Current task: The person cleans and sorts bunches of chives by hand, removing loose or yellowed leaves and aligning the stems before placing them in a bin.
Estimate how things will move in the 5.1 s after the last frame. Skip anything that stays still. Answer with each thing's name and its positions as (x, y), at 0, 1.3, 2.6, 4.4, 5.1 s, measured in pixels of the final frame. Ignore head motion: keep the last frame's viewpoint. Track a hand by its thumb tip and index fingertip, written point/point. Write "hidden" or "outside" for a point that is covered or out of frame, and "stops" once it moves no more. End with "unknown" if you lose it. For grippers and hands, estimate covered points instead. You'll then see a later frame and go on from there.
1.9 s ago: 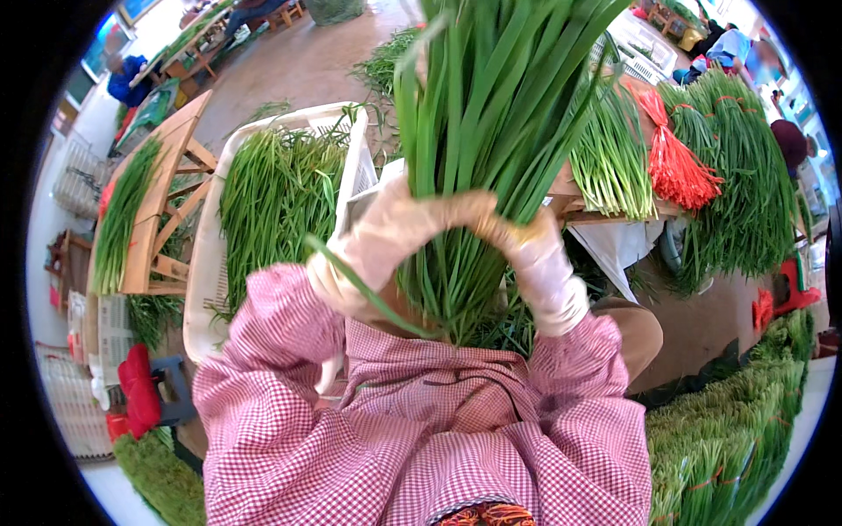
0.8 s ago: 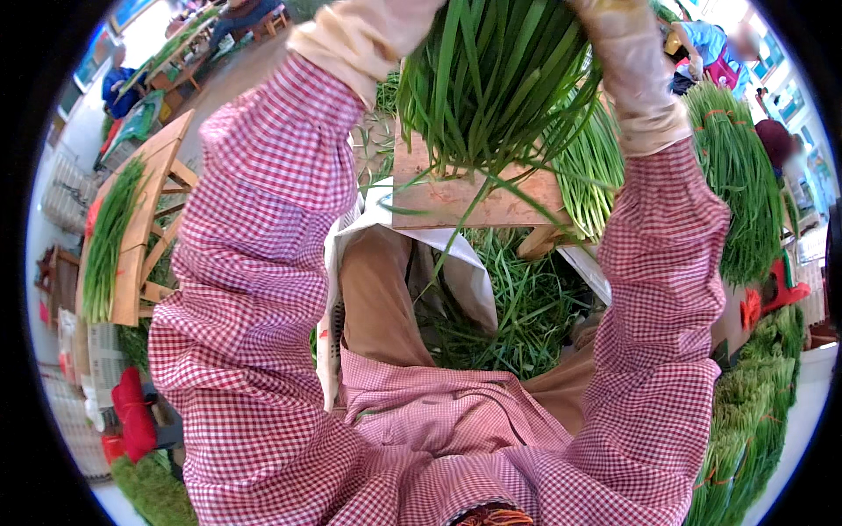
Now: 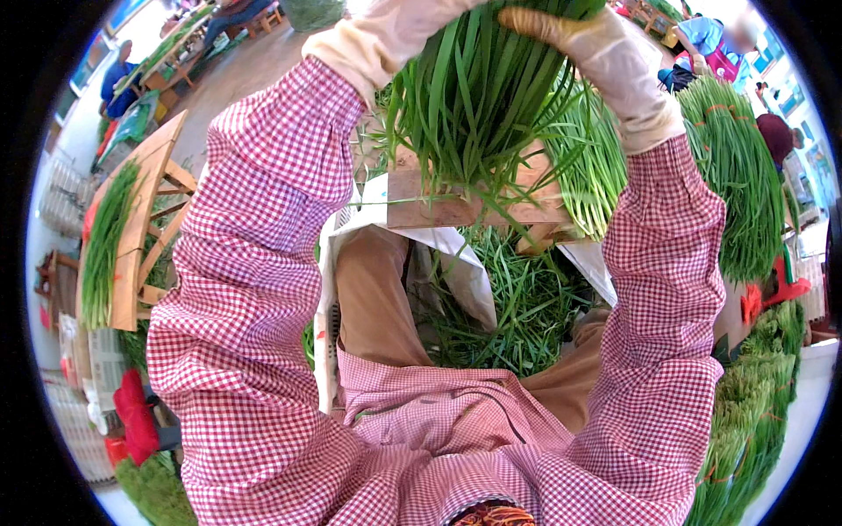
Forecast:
large bunch of green chives: (480, 72) (334, 75) (344, 115) (292, 160) (291, 157)
right hand: (513, 13)/outside (449, 221)/(456, 208) (451, 244)/(449, 186) (503, 252)/(451, 209) (494, 303)/(500, 294)

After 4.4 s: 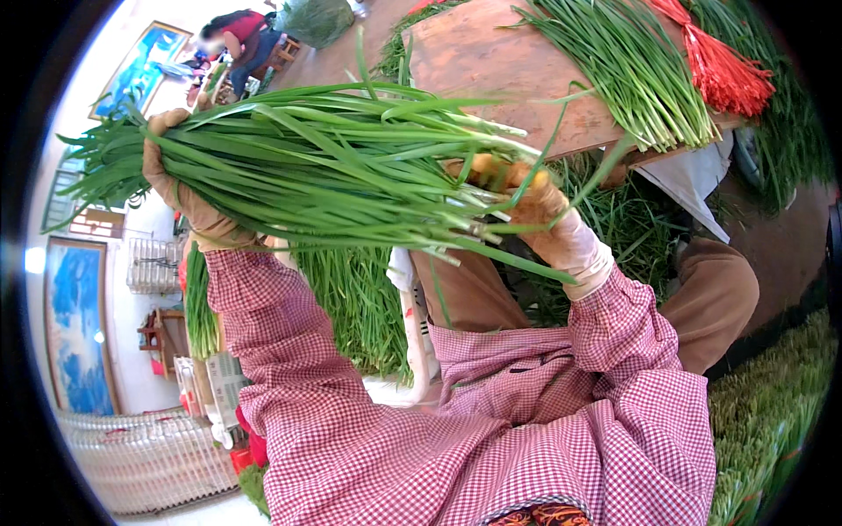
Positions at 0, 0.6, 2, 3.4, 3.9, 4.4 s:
large bunch of green chives: (313, 164) (319, 161) (303, 183) (294, 182) (283, 169) (302, 155)
left hand: (157, 140)/(180, 110) (152, 135)/(172, 109) (163, 131)/(184, 100) (172, 136)/(183, 114) (156, 136)/(174, 102) (161, 114)/(188, 76)
right hand: (536, 184)/(477, 156) (582, 246)/(588, 235) (473, 221)/(470, 206) (553, 233)/(555, 213) (470, 180)/(461, 178) (482, 169)/(471, 172)

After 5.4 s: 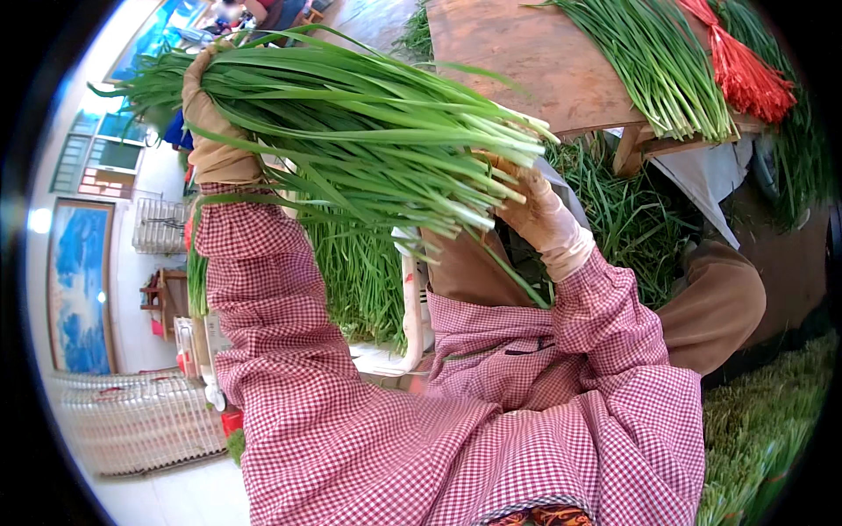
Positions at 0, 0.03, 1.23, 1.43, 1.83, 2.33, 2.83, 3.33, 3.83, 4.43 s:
large bunch of green chives: (339, 129) (334, 132) (332, 86) (357, 84) (372, 80) (348, 71) (354, 75) (363, 68) (346, 69) (348, 77)
left hand: (209, 63)/(218, 45) (206, 65)/(214, 47) (217, 22)/(208, 3) (184, 21)/outside outside outside outside outside (198, 5)/outside (214, 8)/outside
right hand: (530, 167)/(476, 149) (524, 169)/(471, 151) (520, 144)/(491, 135) (573, 135)/(526, 115) (580, 141)/(527, 123) (588, 171)/(573, 170) (539, 200)/(544, 191) (473, 138)/(463, 138) (502, 150)/(467, 152) (570, 189)/(556, 199)

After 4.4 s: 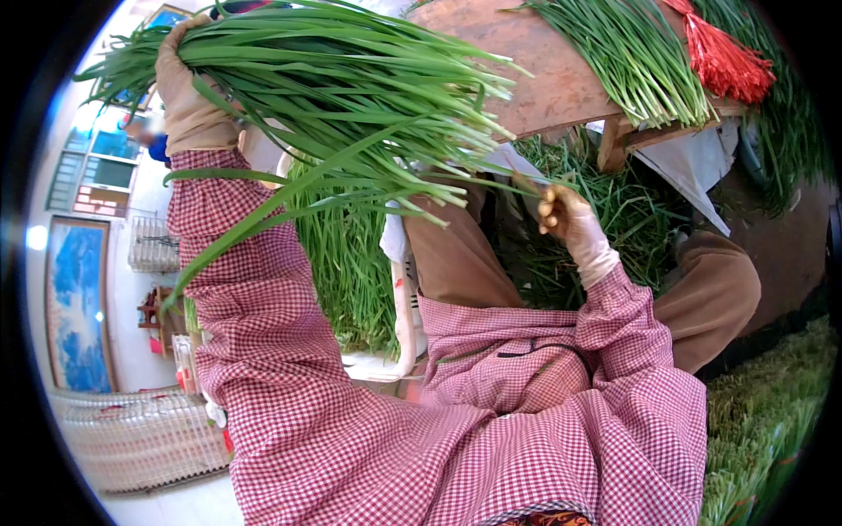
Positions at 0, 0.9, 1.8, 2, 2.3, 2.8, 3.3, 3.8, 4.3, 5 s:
large bunch of green chives: (326, 95) (332, 102) (369, 136) (376, 189) (380, 216) (383, 219) (345, 205) (296, 133) (301, 133) (308, 139)
left hand: (198, 34)/(205, 21) (198, 46)/(204, 31) (230, 92)/(238, 81) (267, 159)/(277, 155) (274, 191)/(282, 186) (279, 195)/(283, 193) (218, 172)/(229, 161) (147, 92)/(162, 69) (156, 81)/(173, 59) (169, 90)/(184, 70)
right hand: (548, 187)/(535, 199) (471, 167)/(464, 147) (549, 195)/(525, 193) (593, 239)/(597, 230) (488, 212)/(486, 179) (568, 260)/(576, 251) (465, 222)/(461, 216) (498, 181)/(492, 185) (482, 184)/(479, 202) (463, 187)/(469, 185)

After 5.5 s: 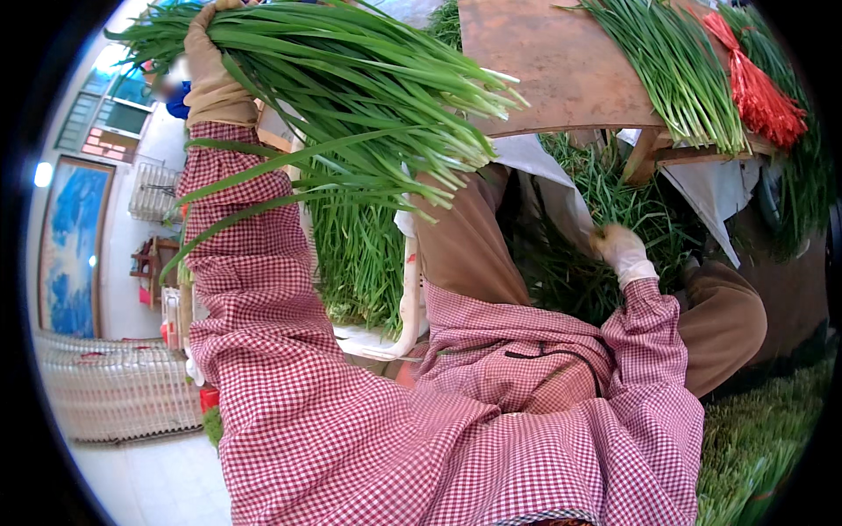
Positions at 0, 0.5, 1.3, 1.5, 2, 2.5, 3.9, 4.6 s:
large bunch of green chives: (342, 82) (352, 80) (354, 76) (343, 46) (423, 4) (541, 70) (392, 83) (401, 61)
left hand: (201, 23)/(221, 6) outside outside outside outside outside outside outside
right hand: (588, 230)/(596, 225) (512, 151)/(508, 148) (488, 162)/(509, 92) (377, 124)/outside (391, 4)/outside outside (492, 187)/(455, 158) (509, 173)/(472, 137)

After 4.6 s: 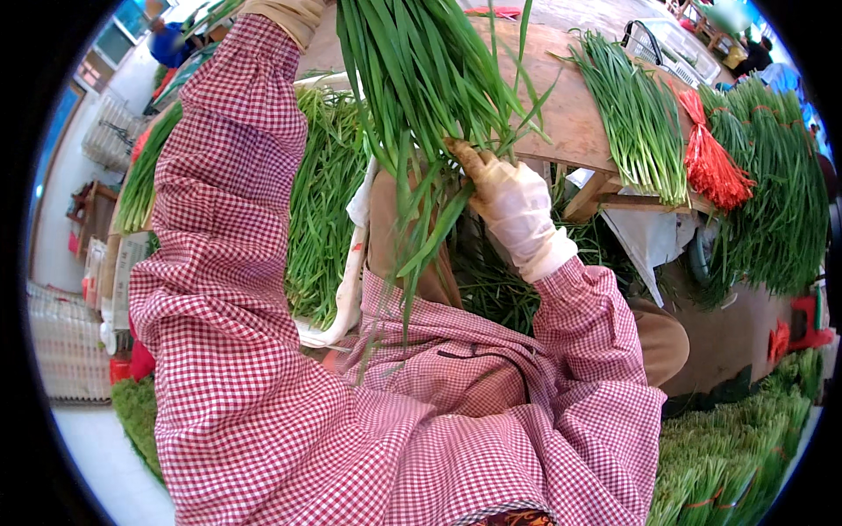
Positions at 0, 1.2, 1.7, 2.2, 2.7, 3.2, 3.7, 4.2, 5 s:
large bunch of green chives: (414, 59) (381, 40) (391, 35) (382, 48) (343, 63) (341, 87) (376, 88) (371, 98) (336, 102)
right hand: (472, 184)/(449, 143) (467, 157)/(450, 146) (484, 161)/(470, 140) (492, 155)/(474, 152) (545, 227)/(533, 230) (464, 193)/(450, 197) (497, 125)/(480, 110) (568, 131)/(519, 111) (561, 181)/(534, 172)

